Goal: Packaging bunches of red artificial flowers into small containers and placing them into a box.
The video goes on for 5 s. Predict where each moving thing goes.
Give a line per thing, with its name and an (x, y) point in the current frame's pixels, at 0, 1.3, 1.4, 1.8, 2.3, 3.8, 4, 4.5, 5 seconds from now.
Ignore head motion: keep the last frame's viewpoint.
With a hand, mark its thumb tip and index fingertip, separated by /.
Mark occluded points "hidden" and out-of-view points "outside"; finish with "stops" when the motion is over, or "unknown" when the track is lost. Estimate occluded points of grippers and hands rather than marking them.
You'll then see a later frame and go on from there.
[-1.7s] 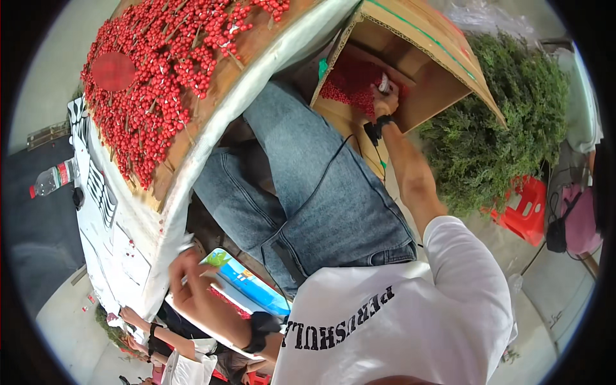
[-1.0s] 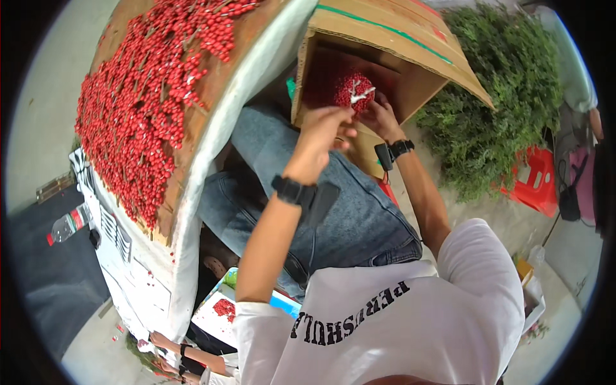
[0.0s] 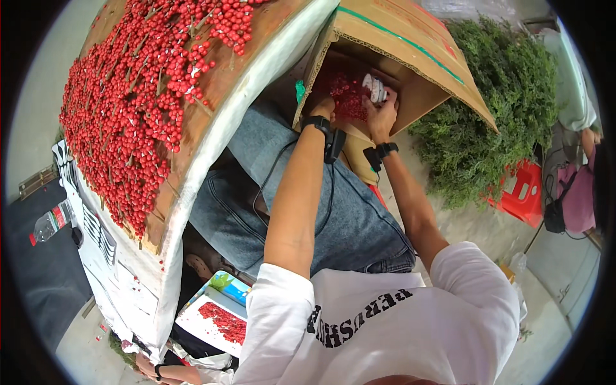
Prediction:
small plastic scoop cup: (374, 89) (361, 97) (358, 92) (375, 93) hidden (358, 84) (353, 90) (359, 101) (374, 107)
left hand: (329, 99)/(331, 103) (329, 94)/(332, 97) (330, 95)/(333, 99) (334, 102)/(333, 105) (326, 84)/(333, 86) (334, 101)/(331, 93) (335, 92)/(335, 90) (331, 93)/(332, 96) (336, 93)/(335, 94)
right hand: (366, 96)/(387, 88) (356, 112)/(375, 97) (353, 107)/(372, 91) (364, 93)/(384, 89) (334, 90)/(331, 85) (349, 87)/(350, 78) (351, 95)/(349, 85) (367, 114)/(376, 97) (370, 117)/(384, 102)

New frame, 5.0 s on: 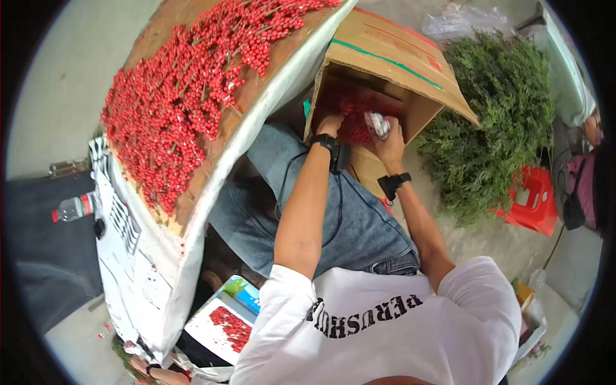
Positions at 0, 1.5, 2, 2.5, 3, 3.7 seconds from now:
small plastic scoop cup: (377, 125) (377, 140) stops
artificial berry sprig: (348, 106) (365, 128) (177, 10) (191, 16) (196, 23) hidden
left hand: (345, 115)/(344, 117) (336, 167)/(330, 158) (160, 36)/(166, 37) (176, 25)/(165, 38) (182, 31)/(170, 46) (103, 173)/(111, 181)
right hand: (375, 134)/(386, 119) (369, 150)/(387, 136) stops

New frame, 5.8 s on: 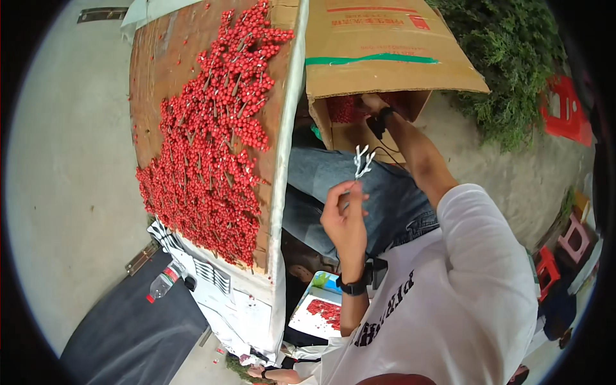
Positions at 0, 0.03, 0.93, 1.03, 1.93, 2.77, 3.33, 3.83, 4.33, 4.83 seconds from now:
small plastic scoop cup: (361, 102) (360, 101) (380, 101) (375, 97) (375, 95) (388, 90) (378, 71) (380, 79) (382, 86) (381, 98)
artificial berry sprig: (363, 162) (364, 160) (352, 97) (351, 98) (348, 107) (357, 94) stops
left hand: (357, 188)/(355, 185) (358, 184)/(357, 181) (350, 103)/(351, 99) (349, 101)/(349, 98) (354, 122)/(353, 118) (357, 106)/(357, 103) (362, 110)/(360, 110) (360, 118)/(360, 116) (359, 109)/(355, 106) (355, 103)/(352, 102)
right hand: (357, 91)/(356, 88) (359, 92)/(358, 89) (392, 111)/(400, 88) (383, 111)/(393, 85) (365, 87)/(373, 79) (397, 106)/(404, 79) (377, 82)/(391, 61) (368, 82)/(373, 73) (384, 91)/(377, 74) (389, 112)/(391, 78)

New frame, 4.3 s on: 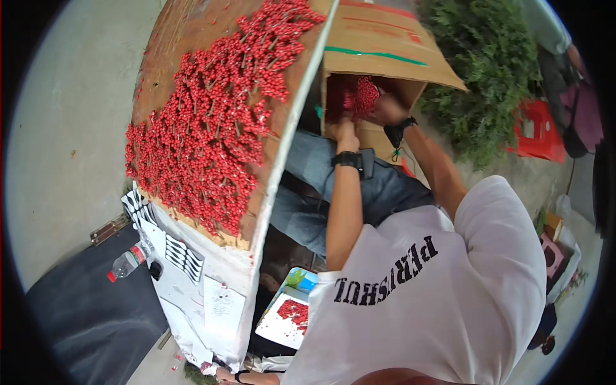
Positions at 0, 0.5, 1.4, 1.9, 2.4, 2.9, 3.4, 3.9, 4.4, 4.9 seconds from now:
small plastic scoop cup: (371, 95) (374, 97) (362, 104) (364, 98) (367, 92) (373, 96) (368, 120) (364, 127) (361, 123) (367, 117)
artificial berry sprig: (349, 101) (348, 102) (346, 105) (347, 100) (348, 100) (348, 99) (382, 104) (400, 116) (413, 114) (277, 49)
left hand: (348, 113)/(345, 110) (345, 107)/(342, 106) (353, 119)/(351, 115) (347, 115)/(344, 110) (338, 112)/(333, 112) (345, 111)/(344, 109) (371, 131)/(374, 127) (384, 150)/(379, 145) (389, 148)/(389, 143) (258, 85)/(254, 85)
right hand: (372, 100)/(368, 85) (379, 110)/(384, 82) (360, 99)/(364, 94) (370, 103)/(366, 89) (372, 105)/(378, 78) (374, 102)/(380, 86) (368, 120)/(372, 113) (366, 121)/(372, 113) (365, 118)/(369, 112) (374, 115)/(375, 113)

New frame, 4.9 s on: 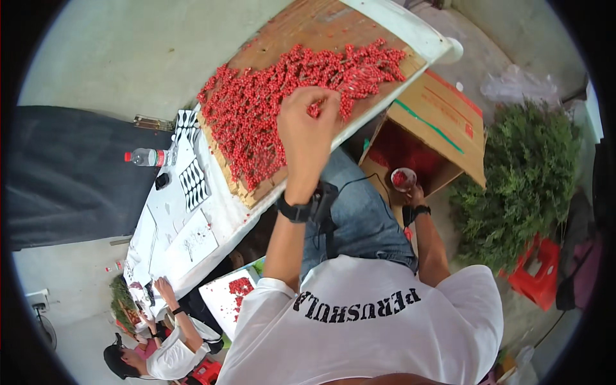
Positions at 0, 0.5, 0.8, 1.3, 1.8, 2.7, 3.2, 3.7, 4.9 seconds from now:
small plastic scoop cup: (403, 179) (405, 181) (404, 181) (406, 181) (411, 174) (422, 169) (411, 177) (430, 163) (427, 178)
artificial berry sprig: (360, 82) (333, 43) (330, 47) hidden hidden hidden hidden hidden hidden
artificial berry sprig: hidden hidden hidden hidden (179, 267) (189, 243) (238, 228) (349, 192) (410, 162)
left hand: (336, 96)/(333, 96) (315, 44)/(309, 46) (316, 48)/(309, 50) (304, 51)/(294, 56) (225, 256)/(225, 257) (193, 252)/(191, 252) (196, 260)/(194, 260) (334, 215)/(332, 210) (397, 179)/(397, 180)
right hand: (409, 180)/(411, 180) (407, 184)/(407, 184) (407, 185)/(407, 186) (410, 184)/(407, 185) (408, 176)/(402, 166) (419, 170)/(415, 172) (405, 182)/(400, 175) (420, 163)/(436, 160) (428, 188)/(435, 172)

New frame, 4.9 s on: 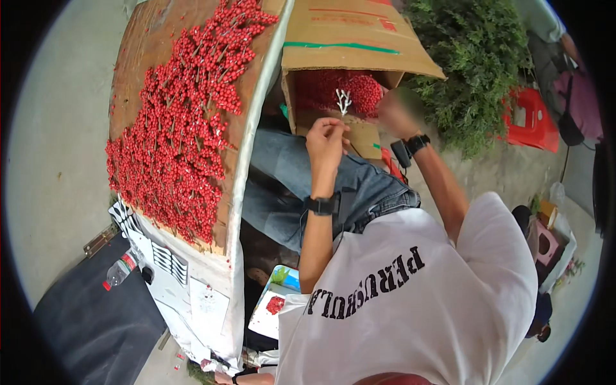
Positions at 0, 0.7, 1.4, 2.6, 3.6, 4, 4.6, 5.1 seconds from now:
small plastic scoop cup: (371, 96) (342, 83) (345, 74) hidden (334, 87) (341, 66) hidden hidden
artificial berry sprig: (343, 101) hidden hidden (323, 93) (325, 100) (325, 102) hidden hidden
left hand: (341, 123)/(342, 123) (323, 104)/(326, 103) (323, 106)/(324, 104) (321, 110)/(325, 108) (316, 108)/(316, 101) (316, 111)/(318, 108) (322, 111)/(322, 106) (317, 95)/(319, 92)
right hand: (378, 107)/(375, 86) (354, 93)/(359, 68) (346, 87)/(357, 61) (333, 93)/(331, 88) (341, 99)/(343, 73) (334, 79)/(345, 59) (343, 82)/(346, 76) (328, 89)/(322, 81)

